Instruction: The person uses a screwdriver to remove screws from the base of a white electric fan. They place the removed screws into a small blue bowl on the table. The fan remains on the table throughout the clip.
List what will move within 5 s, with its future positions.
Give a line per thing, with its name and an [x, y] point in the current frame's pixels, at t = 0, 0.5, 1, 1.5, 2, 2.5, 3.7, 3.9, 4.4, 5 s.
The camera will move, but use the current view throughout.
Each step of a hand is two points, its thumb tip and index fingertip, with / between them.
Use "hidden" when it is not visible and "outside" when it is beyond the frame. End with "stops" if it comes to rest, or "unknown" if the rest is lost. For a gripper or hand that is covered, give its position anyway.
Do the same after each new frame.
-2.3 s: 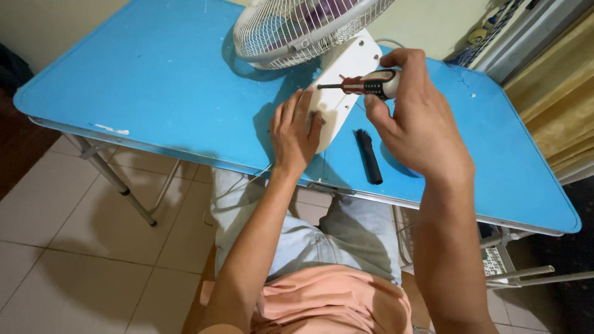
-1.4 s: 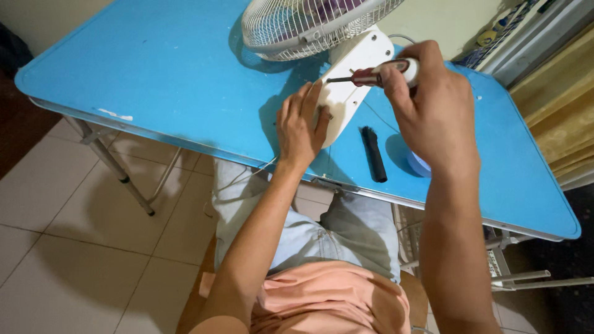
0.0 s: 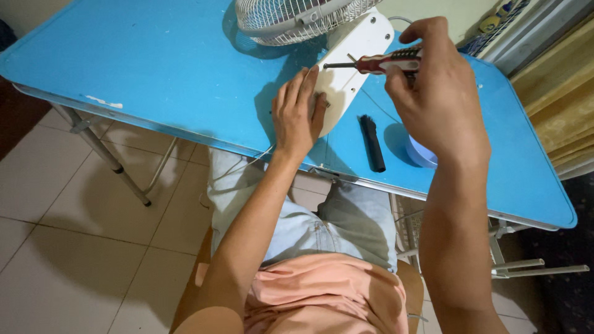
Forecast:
stars-and-stripes screwdriver: [379, 64] [355, 68] [358, 66] [364, 72] [361, 70] [356, 69] [352, 80] [351, 82] [348, 78] [347, 77]
right hand: [390, 65]/[410, 33] [358, 66]/[382, 44] [374, 52]/[396, 29] [382, 59]/[403, 31] [370, 77]/[390, 43] [360, 76]/[379, 45] [353, 93]/[358, 65] [352, 102]/[352, 73] [347, 89]/[358, 65] [345, 93]/[351, 71]

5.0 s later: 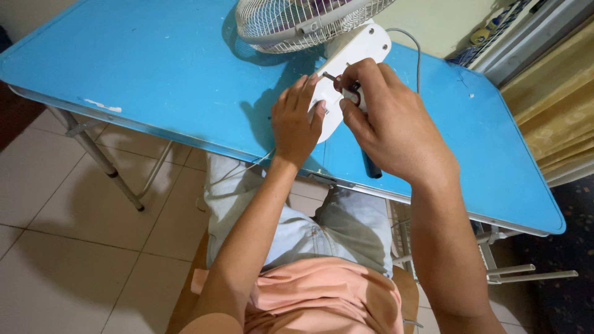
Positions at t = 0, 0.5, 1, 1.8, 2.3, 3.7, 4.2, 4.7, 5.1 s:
stars-and-stripes screwdriver: [345, 85] [358, 79] [374, 87] [357, 81] [351, 78] [363, 85] [350, 84] [352, 79] [351, 79]
right hand: [343, 101]/[350, 79] [360, 82]/[376, 62] [386, 87]/[403, 67] [367, 81]/[387, 63] [360, 73]/[378, 54] [379, 91]/[395, 56] [354, 91]/[370, 53] [350, 86]/[367, 53] [350, 81]/[368, 62]

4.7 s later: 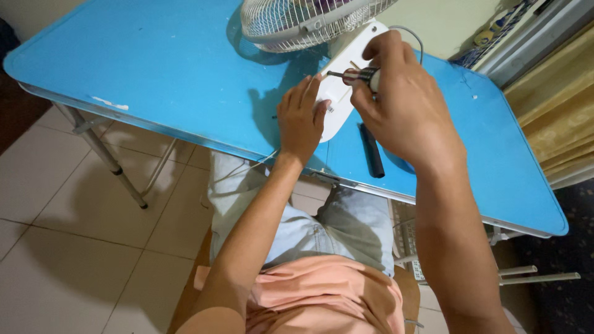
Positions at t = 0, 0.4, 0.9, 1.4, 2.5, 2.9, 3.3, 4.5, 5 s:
right hand: [356, 83]/[373, 51] [356, 78]/[374, 59] [355, 81]/[368, 60] [354, 77]/[371, 63] [353, 80]/[367, 61] [350, 79]/[367, 63] [354, 76]/[370, 59] [365, 73]/[386, 54] [359, 77]/[381, 57]

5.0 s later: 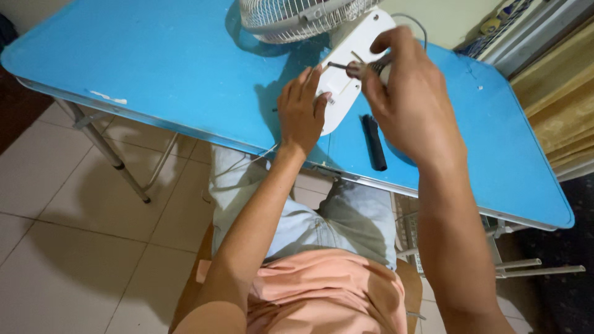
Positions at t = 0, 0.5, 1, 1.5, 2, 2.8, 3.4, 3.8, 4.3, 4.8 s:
stars-and-stripes screwdriver: [360, 70] [377, 71] [379, 82] [377, 77] [378, 75] [405, 148] [400, 157] [409, 168] [396, 142] [404, 158]
left hand: [327, 96]/[318, 68] [326, 97]/[318, 69] [328, 98]/[319, 69] [328, 97]/[318, 68] [327, 97]/[319, 68] [341, 112]/[319, 68] [408, 135]/[414, 126] [422, 144]/[425, 143] [421, 150]/[423, 148] [441, 133]/[448, 133]
right hand: [360, 69]/[383, 48] [390, 66]/[408, 52] [395, 78]/[411, 71] [393, 74]/[410, 66] [398, 65]/[414, 60] [428, 165]/[432, 161] [399, 165]/[408, 157] [402, 169]/[414, 157] [396, 170]/[410, 157] [403, 166]/[412, 158]

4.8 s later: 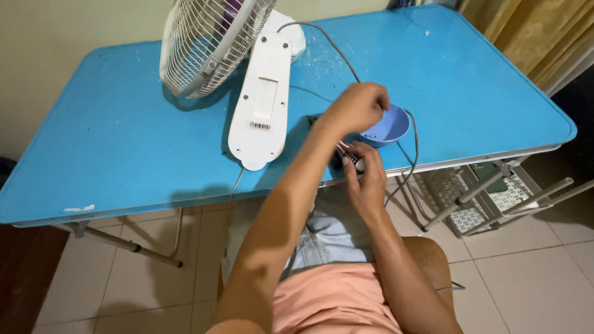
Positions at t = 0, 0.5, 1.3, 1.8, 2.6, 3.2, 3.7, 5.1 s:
stars-and-stripes screwdriver: [345, 152] [358, 151] [347, 164] [349, 166] [334, 152] [327, 151] [322, 152] [312, 146]
small metal screw: hidden [288, 138] [284, 144] [285, 144] [285, 108] [283, 106] [283, 106] [276, 108]
left hand: [377, 110]/[385, 106] [283, 138]/[288, 131] [281, 146]/[286, 140] [281, 144]/[281, 137] [287, 111]/[297, 104] [283, 112]/[294, 103] stops
right hand: [348, 160]/[352, 149] [381, 163]/[383, 154] [377, 167]/[375, 162] [378, 170]/[377, 165] [346, 170]/[354, 161] [334, 171]/[344, 161] [327, 172]/[336, 162] [319, 171]/[321, 154]

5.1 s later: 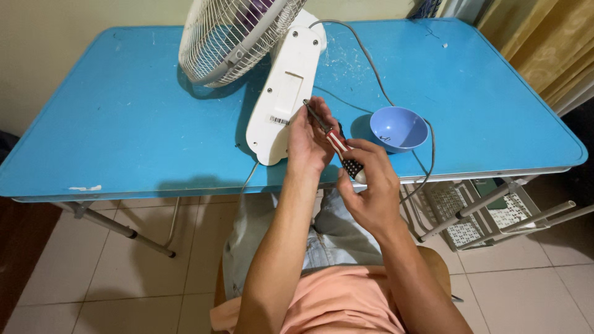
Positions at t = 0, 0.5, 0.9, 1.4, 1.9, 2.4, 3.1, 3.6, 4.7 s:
stars-and-stripes screwdriver: [338, 144] [337, 143] [338, 131] [341, 131] [345, 125] [341, 109] [331, 108] [327, 121] [337, 117]
left hand: [302, 107]/[314, 101] [303, 104]/[314, 102] [302, 109]/[315, 104] [300, 126]/[295, 116] [302, 132]/[296, 110] [303, 130]/[297, 110] [304, 131]/[296, 111] stops
right hand: [342, 169]/[347, 153] [339, 164]/[346, 148] [340, 148]/[349, 129] [350, 152]/[361, 130] [358, 140]/[374, 127] [352, 114]/[375, 89] [335, 99]/[339, 94] [329, 135]/[336, 108] [347, 121]/[360, 109]

